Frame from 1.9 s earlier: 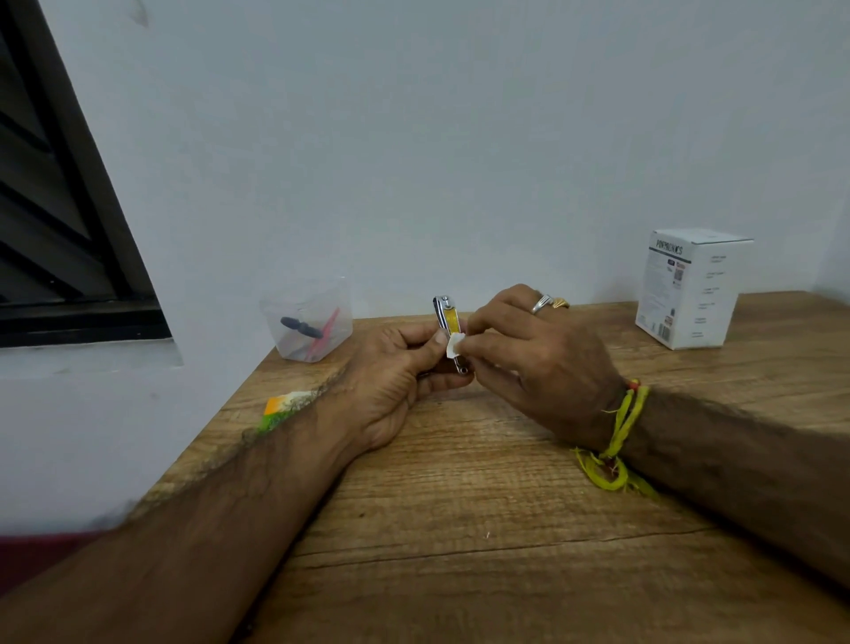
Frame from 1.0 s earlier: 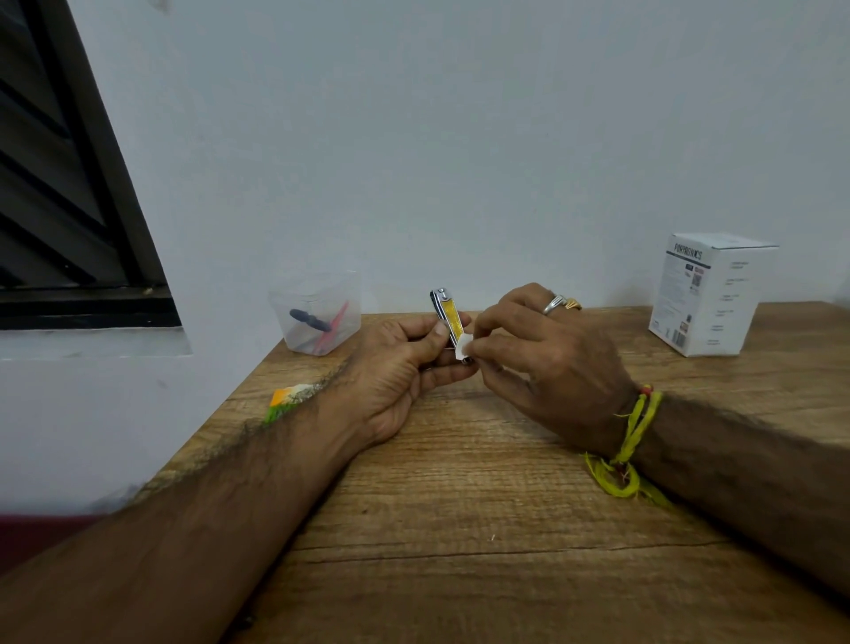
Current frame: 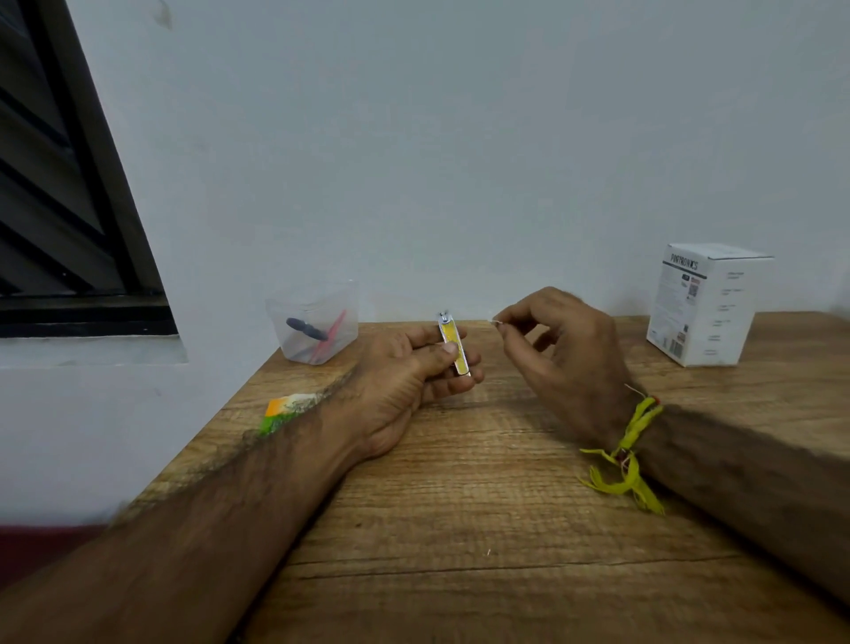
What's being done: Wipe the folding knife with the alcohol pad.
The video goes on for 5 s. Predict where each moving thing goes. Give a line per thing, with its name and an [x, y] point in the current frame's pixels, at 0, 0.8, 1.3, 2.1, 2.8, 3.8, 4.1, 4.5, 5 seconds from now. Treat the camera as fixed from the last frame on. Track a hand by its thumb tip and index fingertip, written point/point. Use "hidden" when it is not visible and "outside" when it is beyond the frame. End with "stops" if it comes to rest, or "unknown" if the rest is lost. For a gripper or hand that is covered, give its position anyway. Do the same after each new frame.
silver nail clipper with yellow lever and folding blade: [454, 345] [454, 334] [445, 334] [450, 331] [443, 333] [444, 328] [438, 314] [452, 325] [450, 339]
small white alcohol pad: [497, 324] [473, 330] [491, 325] [486, 330] [489, 334] [485, 354] stops
left hand: [458, 347]/[469, 340] [475, 357]/[474, 335] [452, 347]/[454, 325] [452, 344]/[460, 321] [444, 336]/[436, 297] [443, 334]/[434, 289] [444, 325]/[432, 270] [463, 337]/[466, 318] [458, 336]/[462, 322]
right hand: [506, 327]/[500, 326] [478, 333]/[476, 335] [495, 326]/[491, 329] [492, 334]/[485, 337] [493, 336]/[488, 343] [494, 355]/[477, 345] [465, 349]/[459, 356] [479, 336]/[471, 350] [481, 350]/[474, 361]

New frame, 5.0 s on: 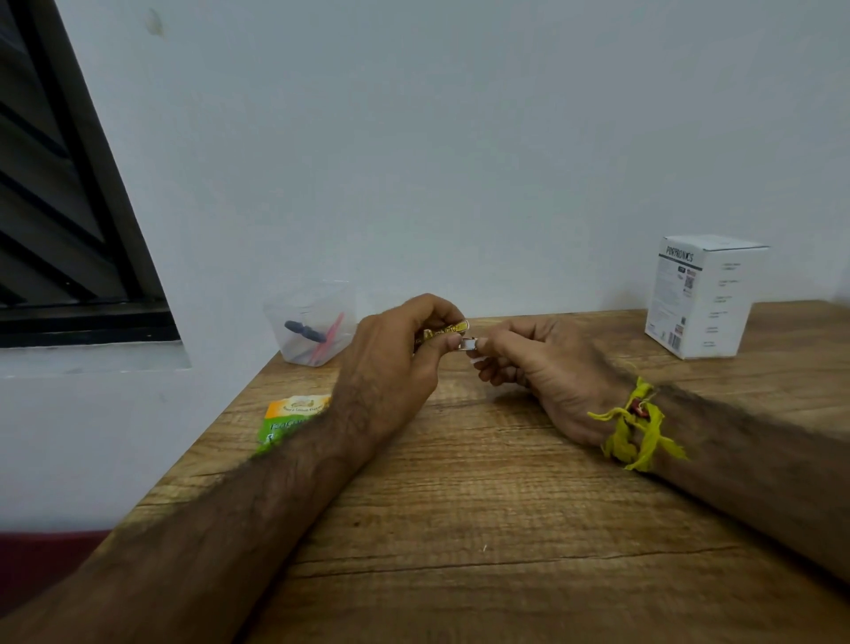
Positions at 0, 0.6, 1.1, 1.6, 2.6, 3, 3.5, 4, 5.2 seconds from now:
silver nail clipper with yellow lever and folding blade: [445, 336] [438, 339] [439, 325] [439, 317] [464, 345] [465, 338] [406, 309] [400, 302] [471, 353]
small white alcohol pad: [475, 355] [472, 358] [477, 362] [472, 358] hidden hidden [484, 339] [476, 334] [489, 319]
left hand: [452, 333]/[456, 319] [376, 290]/[375, 298] [389, 275]/[374, 286] [436, 312]/[424, 286] [460, 329]/[460, 315] [451, 319]/[453, 309] [385, 290]/[393, 294] [379, 280]/[390, 289] [476, 349]/[457, 323]
right hand: [476, 346]/[470, 357] [477, 351]/[469, 361] [474, 348]/[467, 358] [471, 343]/[465, 351] [466, 343]/[471, 347] [484, 325]/[484, 336] [479, 332]/[480, 339] [471, 340]/[472, 347] [488, 325]/[489, 323]

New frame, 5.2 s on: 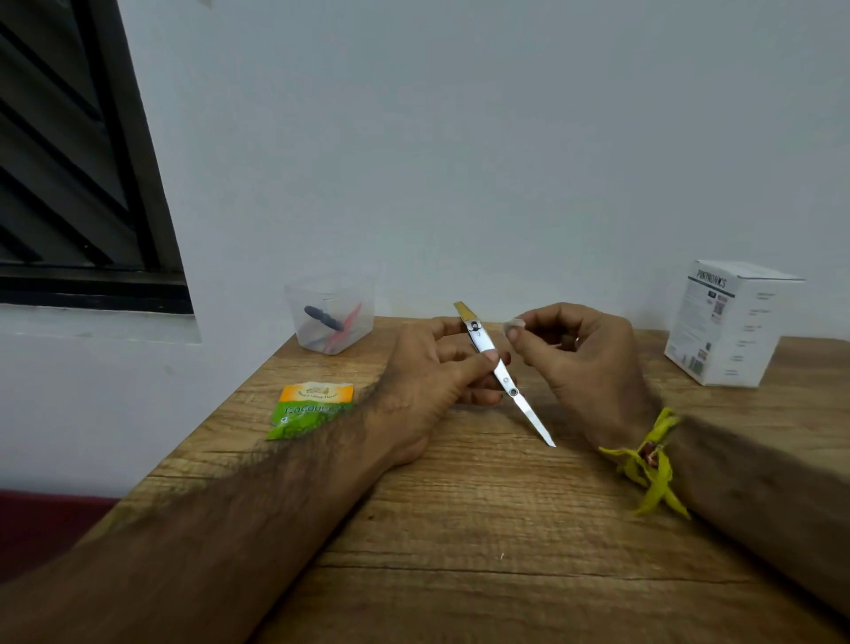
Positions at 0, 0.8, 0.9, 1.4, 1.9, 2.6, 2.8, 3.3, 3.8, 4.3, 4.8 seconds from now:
silver nail clipper with yellow lever and folding blade: [493, 357] [502, 354] [506, 357] stops
small white alcohol pad: [515, 324] [514, 317] [511, 319] [496, 323] [514, 320] [499, 326] [500, 326] [501, 333] [501, 326] [505, 335] [504, 343]
left hand: [500, 353]/[480, 325] [510, 366]/[494, 327] [512, 367]/[498, 329] [520, 373]/[510, 335] [510, 353]/[507, 325] [506, 356]/[503, 325] [506, 356]/[501, 324] [509, 357]/[501, 325] [509, 358]/[501, 323] [508, 360]/[502, 325] [501, 351]/[500, 322]
right hand: [513, 330]/[515, 329] [533, 321]/[521, 307] [529, 320]/[525, 310] [519, 325]/[510, 321] [530, 324]/[522, 318] [523, 329]/[512, 324] [525, 332]/[512, 325] [526, 338]/[513, 330] [522, 336]/[516, 329] [524, 340]/[518, 338] [525, 344]/[519, 344]

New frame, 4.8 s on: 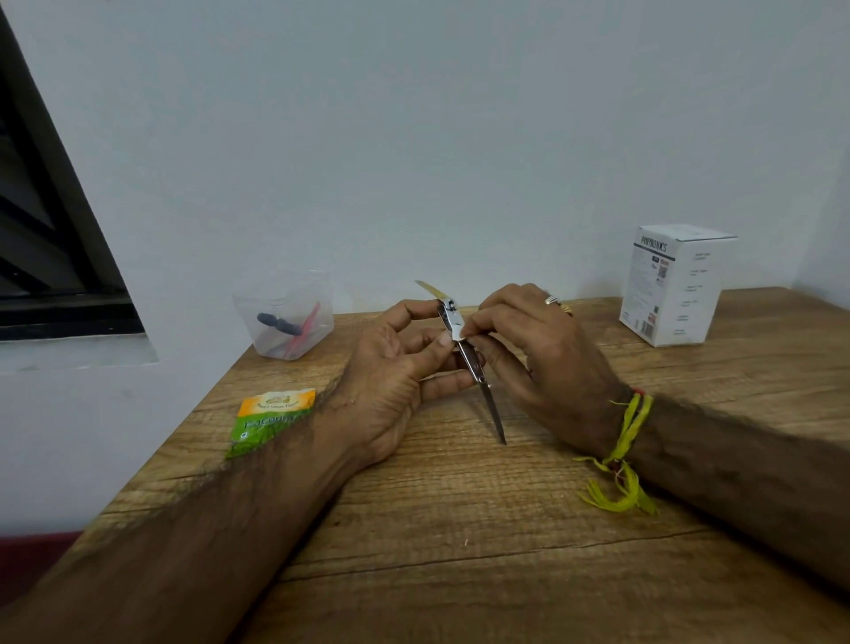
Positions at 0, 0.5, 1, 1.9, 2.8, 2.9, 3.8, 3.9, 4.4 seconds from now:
silver nail clipper with yellow lever and folding blade: [464, 344] [459, 343] [458, 343] [454, 341] [454, 342] [453, 343] [443, 339] stops
small white alcohol pad: [457, 331] [454, 336] [454, 339] [459, 358] [461, 370] [458, 371] [457, 390] [459, 392] [459, 380]
left hand: [455, 339]/[452, 310] [452, 337]/[448, 312] [446, 334]/[444, 312] [446, 339]/[446, 319] [448, 331]/[444, 313] [449, 331]/[445, 313] [434, 324]/[429, 307] stops
right hand: [477, 330]/[471, 330] [472, 336]/[469, 335] [473, 340]/[471, 338] [478, 356]/[474, 352] [477, 369]/[470, 366] [478, 372]/[471, 368] [477, 392]/[473, 388] [480, 387]/[477, 385] [485, 375]/[468, 370]

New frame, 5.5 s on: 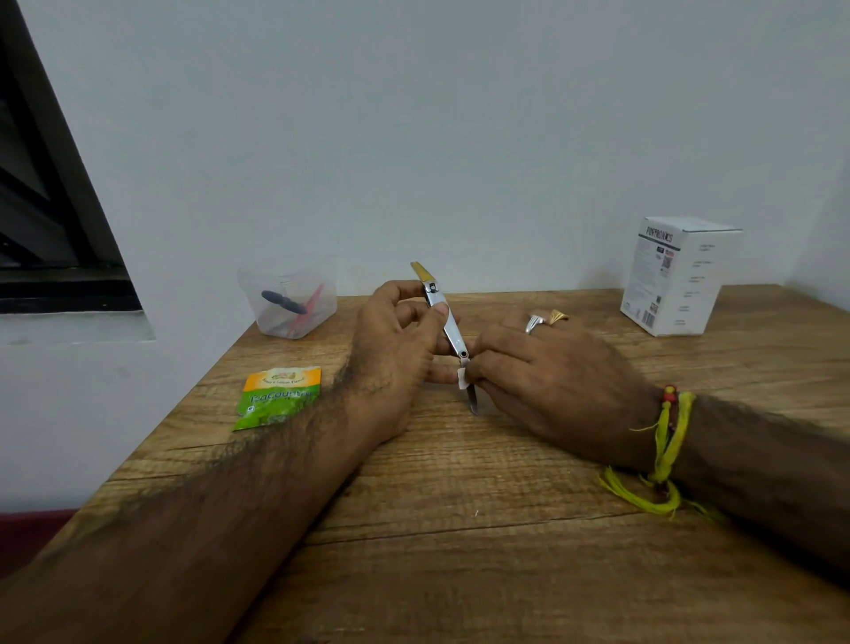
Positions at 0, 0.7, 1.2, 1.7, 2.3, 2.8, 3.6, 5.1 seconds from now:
silver nail clipper with yellow lever and folding blade: [449, 324] [448, 322] [447, 321] [446, 320] [446, 343] [468, 371] [485, 381] [491, 381]
small white alcohol pad: [462, 378] [461, 388] [465, 401] [466, 411] [507, 304] [514, 284] [495, 297] [506, 284]
left hand: [441, 306]/[434, 290] [438, 304]/[431, 287] [439, 303]/[432, 288] [437, 301]/[432, 285] [463, 292]/[470, 309] [467, 316]/[506, 329] [487, 328]/[513, 329] [489, 325]/[513, 329]
right hand: [484, 374]/[478, 374] [483, 384]/[474, 378] [483, 400]/[476, 396] [484, 405]/[473, 407] [526, 312]/[520, 306] [536, 292]/[530, 289] [518, 305]/[509, 293] [524, 291]/[518, 284]

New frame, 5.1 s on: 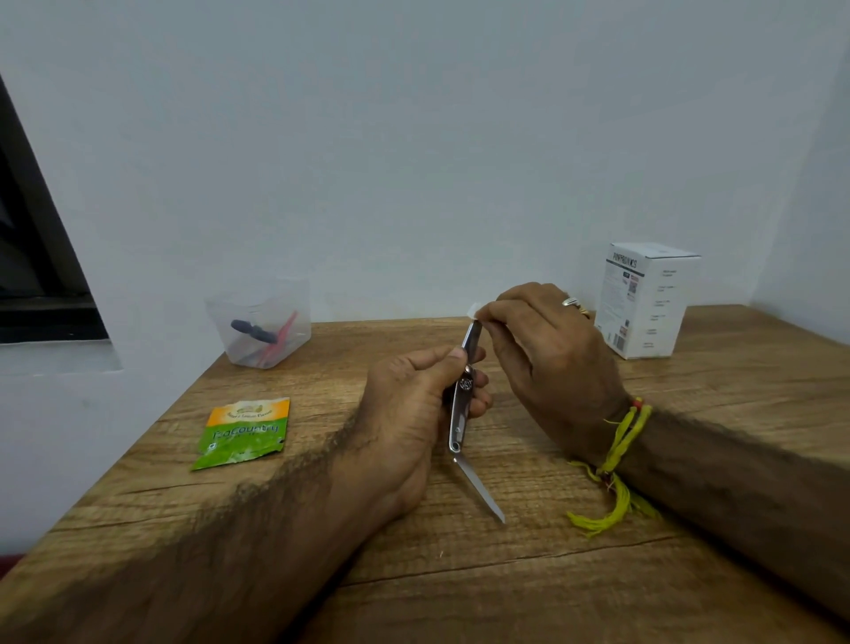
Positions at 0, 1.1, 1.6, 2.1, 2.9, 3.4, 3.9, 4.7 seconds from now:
silver nail clipper with yellow lever and folding blade: [461, 410] [463, 402] [461, 400] [467, 393] [479, 396] [471, 392] stops
small white alcohol pad: [474, 312] [474, 317] [464, 329] [462, 338] [473, 336] [454, 348] [458, 342] [454, 350]
left hand: [458, 354]/[482, 357] [459, 360]/[485, 357] [459, 366]/[483, 357] [458, 366]/[488, 357] [467, 372]/[483, 335] [459, 367]/[474, 345] stops
right hand: [492, 319]/[487, 312] [496, 320]/[489, 314] [487, 329]/[482, 325] [483, 337]/[477, 332] [494, 340]/[486, 338] [472, 350]/[467, 346] [479, 342]/[474, 336] [473, 349]/[468, 345]

